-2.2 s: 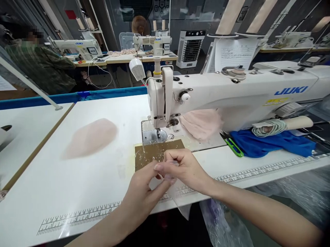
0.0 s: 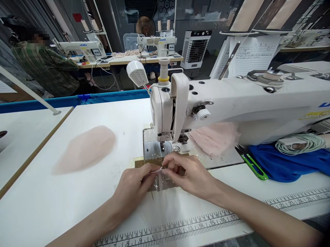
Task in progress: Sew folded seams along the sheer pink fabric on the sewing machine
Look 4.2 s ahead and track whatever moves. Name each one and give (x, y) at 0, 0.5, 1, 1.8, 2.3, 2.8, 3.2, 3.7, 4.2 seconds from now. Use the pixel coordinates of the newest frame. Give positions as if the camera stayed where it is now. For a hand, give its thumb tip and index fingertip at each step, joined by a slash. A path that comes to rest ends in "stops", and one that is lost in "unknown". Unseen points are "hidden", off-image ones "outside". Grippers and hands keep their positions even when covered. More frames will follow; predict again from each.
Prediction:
sheer pink fabric piece: (165, 196) (165, 197) (165, 198) (164, 198) (165, 197) (164, 198) (163, 201) (163, 207) (165, 210)
left hand: (155, 171)/(160, 172) (156, 172)/(159, 174) (157, 174)/(155, 177) (156, 175)/(156, 177) (156, 176)/(157, 177) (156, 176)/(158, 176) (157, 175)/(159, 170) (157, 181)/(162, 175) (164, 185)/(157, 195)
right hand: (165, 171)/(164, 169) (166, 173)/(162, 172) (166, 172)/(163, 167) (167, 175)/(164, 175) (167, 170)/(163, 173) (167, 174)/(164, 176) (168, 178)/(164, 183) (171, 195)/(170, 198) (168, 184)/(171, 187)

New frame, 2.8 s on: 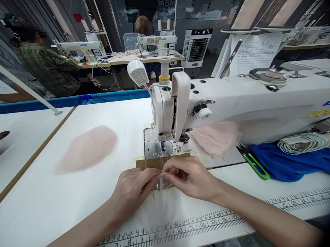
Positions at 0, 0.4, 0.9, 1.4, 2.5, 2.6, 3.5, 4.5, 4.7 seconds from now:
sheer pink fabric piece: (165, 198) (164, 201) (164, 207) (167, 210) (172, 183) (172, 182) (173, 180) (172, 176) (174, 176)
left hand: (157, 176)/(159, 175) (158, 175)/(160, 169) (158, 181)/(163, 174) (165, 185)/(158, 195) (166, 173)/(170, 160) (166, 172)/(171, 159) (166, 170)/(169, 157) (165, 168)/(170, 154) (165, 169)/(170, 154)
right hand: (168, 174)/(165, 176) (169, 177)/(165, 182) (172, 195)/(171, 197) (169, 184)/(172, 186) (173, 154)/(173, 147) (179, 148)/(180, 143) (177, 159)/(168, 152) stops

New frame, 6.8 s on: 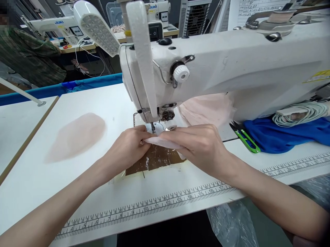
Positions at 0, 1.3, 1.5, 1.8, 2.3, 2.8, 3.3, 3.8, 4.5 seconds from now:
sheer pink fabric piece: (161, 141) (161, 143) (159, 144) (158, 147) (160, 157) (159, 153) (157, 147) (156, 141) (156, 135)
left hand: (146, 141)/(153, 149) (152, 141)/(151, 147) (154, 143)/(153, 150) (153, 150)/(152, 160) (153, 167)/(161, 157) (154, 166)/(161, 155) (152, 153)/(159, 142) (149, 144)/(156, 137) (150, 137)/(151, 148)
right hand: (166, 141)/(162, 142) (171, 135)/(165, 139) (169, 136)/(165, 140) (166, 144)/(167, 148) (168, 160)/(169, 166) (171, 160)/(167, 165) (168, 150)/(164, 152) (166, 141)/(161, 144) (158, 136)/(160, 139)

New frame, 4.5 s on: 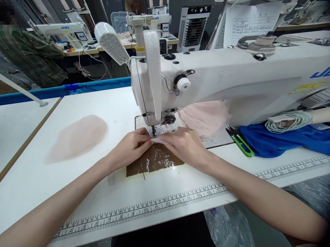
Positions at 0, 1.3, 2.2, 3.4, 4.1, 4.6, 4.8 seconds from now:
sheer pink fabric piece: (157, 137) (155, 138) (154, 137) (151, 139) (155, 148) (159, 151) (160, 151)
left hand: (152, 140)/(152, 150) (150, 145)/(157, 138) (149, 145)/(155, 138) (151, 148)/(148, 148) (148, 147)/(155, 142) (156, 157)/(158, 140) (158, 158)/(158, 139)
right hand: (159, 139)/(161, 141) (163, 141)/(162, 144) (163, 141)/(159, 143) (168, 141)/(159, 140) (155, 148)/(165, 150) (161, 141)/(163, 138) (161, 141)/(161, 138)

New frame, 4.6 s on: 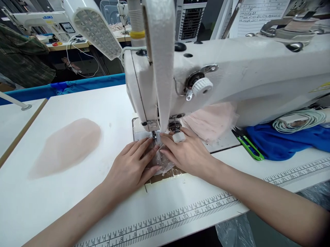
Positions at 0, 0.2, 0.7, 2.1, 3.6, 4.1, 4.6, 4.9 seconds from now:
sheer pink fabric piece: (161, 159) (162, 159) (161, 158) (157, 156) (154, 150) (154, 146) (151, 141) (149, 138)
left hand: (158, 166)/(159, 146) (160, 167)/(159, 146) (161, 167)/(159, 145) (150, 163)/(158, 152) (148, 163)/(158, 154) (155, 166)/(156, 153) (154, 162)/(154, 147) (154, 159)/(154, 143)
right hand: (163, 148)/(164, 143) (163, 148)/(162, 143) (163, 146)/(164, 142) (165, 157)/(161, 160) (167, 153)/(159, 153) (168, 152)/(160, 150) (170, 150)/(159, 146) (171, 147)/(159, 141)

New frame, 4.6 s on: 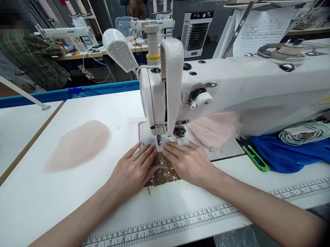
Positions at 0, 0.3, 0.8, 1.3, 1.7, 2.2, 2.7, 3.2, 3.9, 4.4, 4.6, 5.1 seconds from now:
sheer pink fabric piece: (156, 145) (154, 142) (152, 140) (146, 164) (155, 170) (159, 172) (158, 176) (161, 173) (161, 175) (162, 176) (163, 178) (161, 179)
left hand: (158, 165)/(159, 151) (158, 162)/(159, 147) (156, 157)/(153, 139) (163, 200)/(166, 191) (149, 160)/(147, 163) (152, 167)/(152, 170) (155, 167)/(161, 171) (154, 167)/(156, 169) (154, 168)/(153, 171) (154, 171)/(161, 164) (155, 173)/(159, 174) (153, 171)/(155, 169)
right hand: (174, 154)/(164, 150) (175, 151)/(163, 146) (175, 148)/(166, 144) (163, 173)/(160, 180) (171, 165)/(165, 167) (167, 160)/(164, 166) (162, 166)/(164, 170) (163, 167)/(162, 165) (163, 168)/(156, 169) (174, 182)/(168, 184) (175, 187)/(171, 188) (175, 187)/(169, 186)

